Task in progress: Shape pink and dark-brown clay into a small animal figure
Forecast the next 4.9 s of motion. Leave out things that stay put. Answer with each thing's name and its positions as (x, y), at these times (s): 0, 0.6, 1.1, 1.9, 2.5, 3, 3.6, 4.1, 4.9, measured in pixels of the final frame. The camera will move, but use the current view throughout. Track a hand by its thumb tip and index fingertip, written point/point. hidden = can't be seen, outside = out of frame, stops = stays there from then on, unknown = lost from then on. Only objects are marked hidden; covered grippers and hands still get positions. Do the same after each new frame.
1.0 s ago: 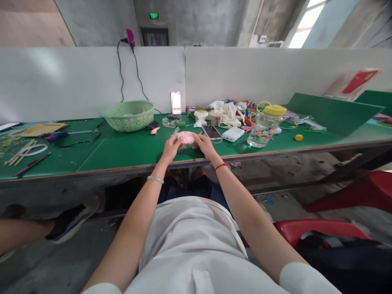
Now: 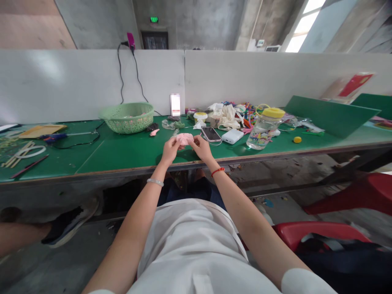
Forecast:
right hand: (186, 139)/(191, 142) (186, 139)/(191, 146) (190, 135)/(192, 145) (192, 133)/(191, 146) (194, 132)/(191, 146) (192, 135)/(191, 144) (191, 137)/(194, 146) (193, 134)/(194, 145) (194, 133)/(197, 144)

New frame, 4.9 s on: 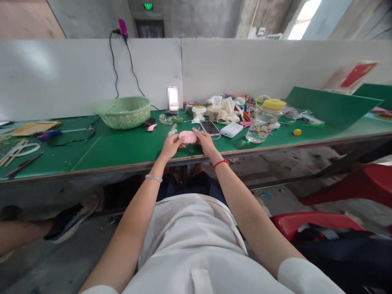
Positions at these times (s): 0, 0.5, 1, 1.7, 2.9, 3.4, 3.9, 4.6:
large lump of pale pink clay: (188, 136) (182, 132) (181, 133) (179, 130) (186, 132) (179, 133) (178, 132) (183, 136)
left hand: (187, 136)/(184, 141) (180, 132)/(181, 136) (181, 132)/(181, 137) (178, 130)/(179, 135) (184, 131)/(185, 132) (174, 128)/(182, 132) (182, 132)/(180, 131) (187, 134)/(187, 134)
right hand: (192, 127)/(196, 139) (197, 125)/(193, 135) (185, 132)/(187, 140) (187, 132)/(185, 137) (186, 135)/(188, 137) (180, 142)/(181, 141) (189, 133)/(188, 132) (186, 135)/(188, 143)

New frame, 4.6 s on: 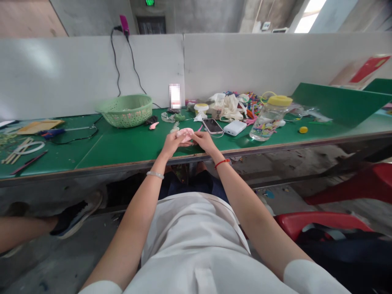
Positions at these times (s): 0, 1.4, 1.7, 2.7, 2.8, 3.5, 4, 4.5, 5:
right hand: (188, 132)/(191, 141) (188, 134)/(185, 128) (187, 134)/(184, 126) (193, 126)/(191, 135) (195, 125)/(192, 135) (189, 128)/(192, 139) (190, 127)/(194, 138) (190, 129)/(193, 139) (191, 128)/(192, 135)

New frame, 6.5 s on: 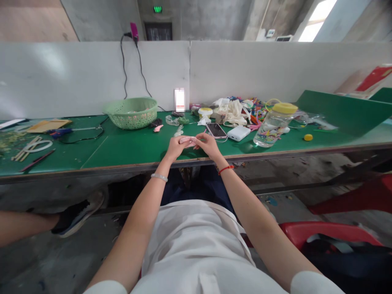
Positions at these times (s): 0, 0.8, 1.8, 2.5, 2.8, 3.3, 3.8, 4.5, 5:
large lump of pale pink clay: (188, 141) (191, 142) (189, 140) (191, 138) (193, 139) (193, 140) (195, 141) (197, 144) (195, 140)
right hand: (192, 139)/(195, 140) (194, 137)/(193, 139) (194, 138)/(193, 138) (200, 135)/(199, 131) (197, 135)/(197, 138) (198, 135)/(197, 140) (200, 133)/(200, 140) stops

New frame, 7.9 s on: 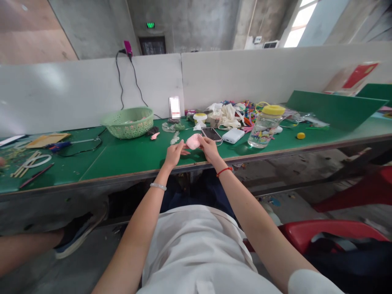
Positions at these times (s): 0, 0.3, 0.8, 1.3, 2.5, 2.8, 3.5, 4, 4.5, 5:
large lump of pale pink clay: (194, 141) (193, 144) (193, 145) (188, 141) (189, 143) (189, 142) (191, 141) (191, 148) stops
right hand: (198, 135)/(200, 144) (196, 136)/(198, 145) (195, 138)/(197, 145) stops

